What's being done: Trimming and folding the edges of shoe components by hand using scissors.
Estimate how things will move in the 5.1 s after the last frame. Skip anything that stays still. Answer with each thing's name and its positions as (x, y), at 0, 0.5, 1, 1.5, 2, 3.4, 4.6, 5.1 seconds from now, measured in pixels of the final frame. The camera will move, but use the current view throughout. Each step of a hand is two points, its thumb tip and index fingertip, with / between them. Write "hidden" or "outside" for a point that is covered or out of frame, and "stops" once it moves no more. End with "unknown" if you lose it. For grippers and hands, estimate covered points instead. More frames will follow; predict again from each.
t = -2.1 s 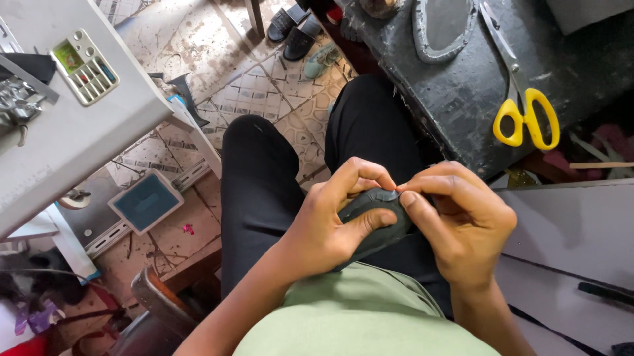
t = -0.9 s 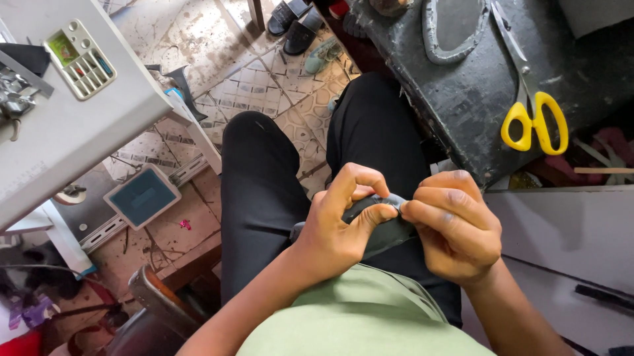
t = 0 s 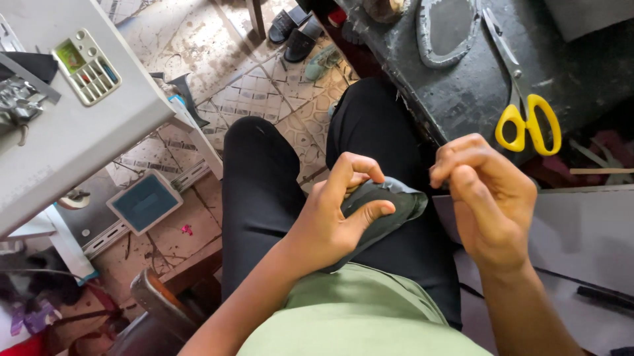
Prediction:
left hand: (394, 208)/(375, 176) (394, 214)/(381, 184) (388, 200)/(355, 167) (367, 184)/(373, 183) (370, 194)/(375, 175) (387, 193)/(383, 177) (385, 200)/(361, 176) (381, 192)/(346, 174)
right hand: (453, 177)/(432, 180) (397, 187)/(395, 189) (388, 186)/(390, 178) (389, 200)/(389, 184) (383, 201)/(388, 184) (422, 183)/(408, 185) (394, 206)/(401, 197) (383, 208)/(388, 188)

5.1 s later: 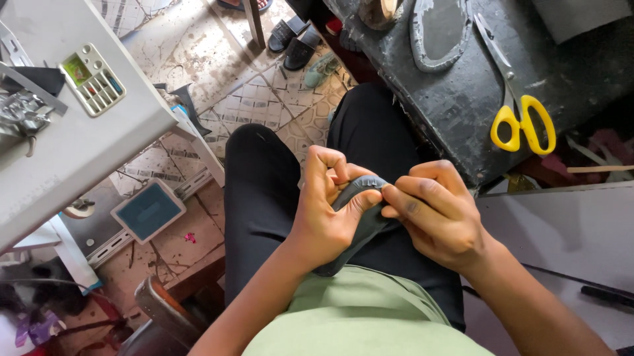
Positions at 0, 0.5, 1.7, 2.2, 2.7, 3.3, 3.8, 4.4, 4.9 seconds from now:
left hand: (378, 191)/(344, 175) (384, 196)/(374, 170) (375, 204)/(374, 188) (377, 202)/(376, 189) (380, 199)/(375, 191) (381, 193)/(377, 181) (375, 188)/(368, 171) (376, 190)/(378, 175) (376, 191)/(376, 176)
right hand: (381, 207)/(385, 187) (416, 189)/(415, 167) (392, 200)/(388, 184) (385, 198)/(393, 189) (385, 206)/(391, 194) (382, 201)/(379, 185) (432, 190)/(411, 173) (395, 184)/(399, 175) (393, 186)/(393, 183)

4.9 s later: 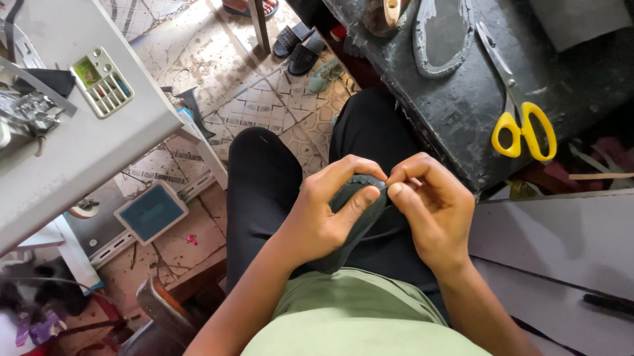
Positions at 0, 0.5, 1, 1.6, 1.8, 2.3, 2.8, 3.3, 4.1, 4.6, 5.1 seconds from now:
left hand: (378, 191)/(378, 177) (387, 206)/(384, 183) (377, 191)/(375, 175) (379, 200)/(375, 179) (380, 205)/(375, 179) (382, 202)/(376, 183) (380, 199)/(374, 183) (377, 190)/(381, 184) (373, 191)/(376, 172) (376, 191)/(377, 184) (377, 195)/(371, 186)
right hand: (395, 188)/(395, 184) (413, 181)/(399, 187) (388, 196)/(392, 185) (384, 203)/(392, 183) (387, 201)/(393, 191) (387, 199)/(398, 193) (388, 203)/(397, 184) (383, 194)/(394, 181) (389, 196)/(394, 185) (383, 197)/(389, 182) (380, 194)/(393, 188)

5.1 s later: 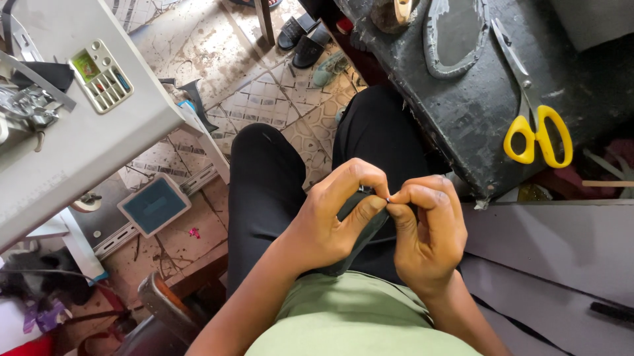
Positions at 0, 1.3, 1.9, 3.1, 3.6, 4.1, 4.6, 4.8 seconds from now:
left hand: (386, 202)/(380, 192) (366, 162)/(370, 162) (380, 185)/(375, 168) (381, 178)/(378, 164) (371, 167)/(365, 155) (373, 175)/(367, 164) (375, 181)/(371, 172) (380, 184)/(376, 174)
right hand: (389, 200)/(402, 194) (406, 213)/(420, 197) (390, 187)/(397, 179) (395, 185)/(397, 192) (419, 187)/(406, 197) (412, 184)/(403, 178) (394, 184)/(401, 175) (394, 186)/(399, 180)

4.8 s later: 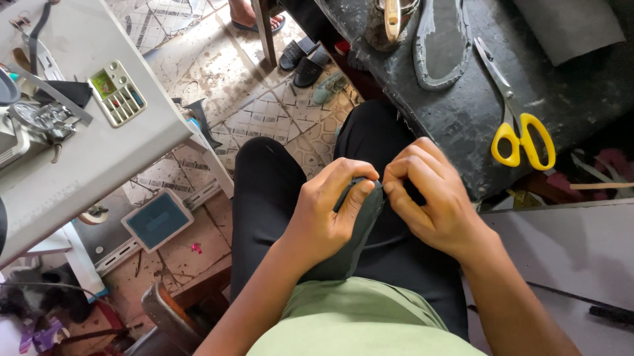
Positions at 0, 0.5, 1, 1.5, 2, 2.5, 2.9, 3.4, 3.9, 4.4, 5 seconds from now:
dark grey insole with folded edge: (353, 233) (353, 235) (353, 232) (352, 241) (348, 245) (346, 238) (347, 240) (347, 240) (347, 237) (349, 231) (351, 237)
left hand: (374, 183)/(370, 175) (374, 178)/(375, 170) (370, 174)/(368, 170) (379, 187)/(377, 178) (379, 187)/(376, 179) (380, 166)/(372, 177) (389, 166)/(384, 178) (388, 164)/(385, 176) (389, 156)/(386, 170) (394, 152)/(390, 174) (398, 155)/(392, 166)
right hand: (387, 186)/(392, 180) (388, 180)/(386, 185) (384, 185)/(391, 180) (388, 183)/(394, 183) (387, 187)/(393, 184) (389, 188)/(393, 187) (413, 197)/(399, 180) (396, 205)/(389, 183) (391, 192)/(391, 164) (427, 136)/(439, 118) (409, 195)/(416, 184)

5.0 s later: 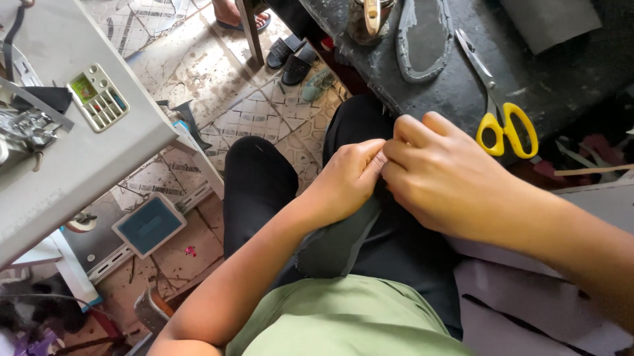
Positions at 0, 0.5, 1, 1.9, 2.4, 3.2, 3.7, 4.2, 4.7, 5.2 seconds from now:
dark grey insole with folded edge: (345, 233) (343, 236) (343, 235) (347, 228) (345, 224) (350, 228) (351, 226) (353, 225) (355, 217) (360, 218)
left hand: (389, 151)/(383, 162) (388, 159)/(391, 162) (388, 160)/(396, 159) (397, 147)/(391, 173) (391, 143)/(385, 170) (379, 195)/(381, 169) (375, 193)/(370, 188) (374, 187)/(369, 189) (367, 169)/(365, 173) (366, 171)/(363, 173)
right hand: (400, 190)/(407, 180) (398, 197)/(402, 179) (401, 190)/(404, 175) (425, 147)/(427, 156) (429, 180)/(436, 164) (390, 188)/(397, 178) (384, 191)/(390, 187) (378, 191)/(383, 185) (363, 218)/(373, 206) (384, 189)/(395, 185)

